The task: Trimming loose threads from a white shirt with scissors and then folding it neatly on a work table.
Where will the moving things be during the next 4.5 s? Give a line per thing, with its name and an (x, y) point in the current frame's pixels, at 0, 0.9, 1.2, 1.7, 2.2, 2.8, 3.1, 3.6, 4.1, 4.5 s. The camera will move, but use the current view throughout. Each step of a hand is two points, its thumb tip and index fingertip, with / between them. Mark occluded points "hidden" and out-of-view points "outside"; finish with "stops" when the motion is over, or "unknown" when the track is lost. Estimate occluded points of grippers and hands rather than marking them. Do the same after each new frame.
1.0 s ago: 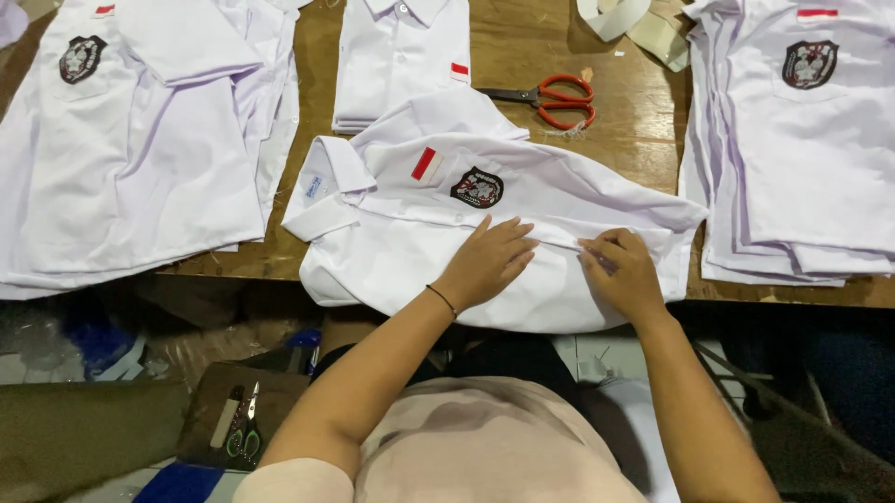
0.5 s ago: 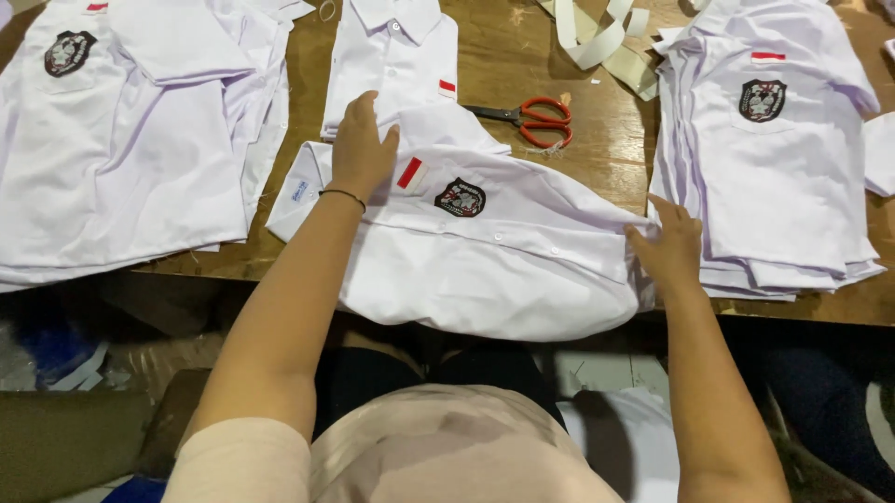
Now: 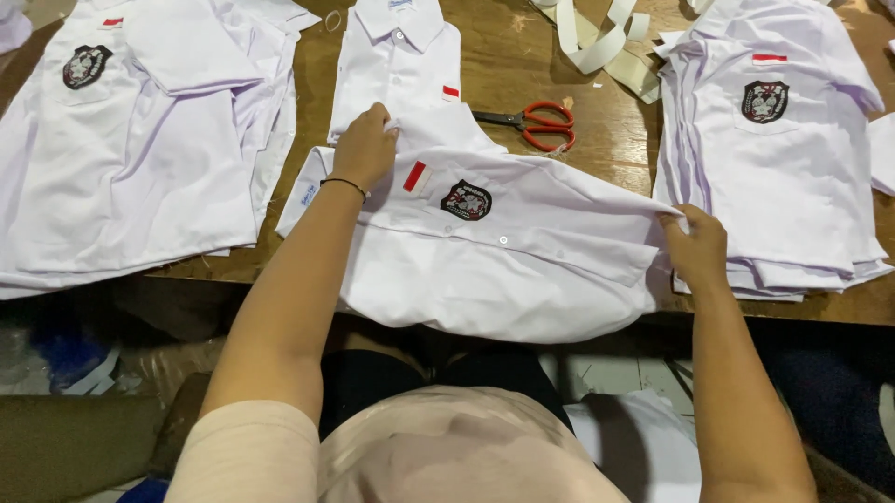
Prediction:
white short-sleeved uniform shirt: (482, 235) (471, 70) (472, 190) (478, 193) (473, 204) (471, 207) (468, 207) (463, 206) (465, 204) (470, 198)
left hand: (393, 131)/(387, 130) (261, 80)/(241, 69) (305, 262)/(307, 250) (337, 283)/(342, 282) (304, 284)/(320, 268) (314, 246)/(299, 226) (312, 254)/(305, 242) (280, 245)/(287, 249) (404, 291)/(404, 267) (409, 251)/(395, 252)
right hand: (662, 217)/(660, 213) (743, 146)/(742, 117) (638, 251)/(659, 231) (642, 248)/(643, 236) (641, 264)/(648, 255) (636, 274)/(636, 266) (635, 275)/(638, 274) (634, 275)/(639, 277) (638, 273)/(639, 265) (648, 268)/(650, 262)

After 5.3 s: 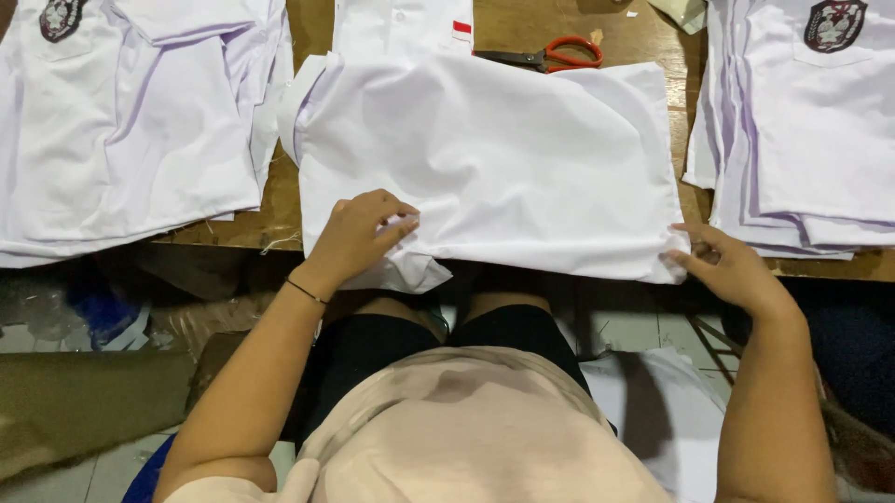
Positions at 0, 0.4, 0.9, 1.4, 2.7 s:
white short-sleeved uniform shirt: (482, 168) (489, 173) (490, 176) (485, 148) (493, 141)
left hand: (414, 223)/(416, 221) (318, 103)/(308, 82) (359, 86)/(332, 58) (313, 75)/(283, 43) (444, 182)/(448, 163)
right hand: (672, 257)/(672, 231) (681, 120)/(679, 124) (660, 79)/(663, 83) (690, 22)/(693, 22) (652, 224)/(647, 224)

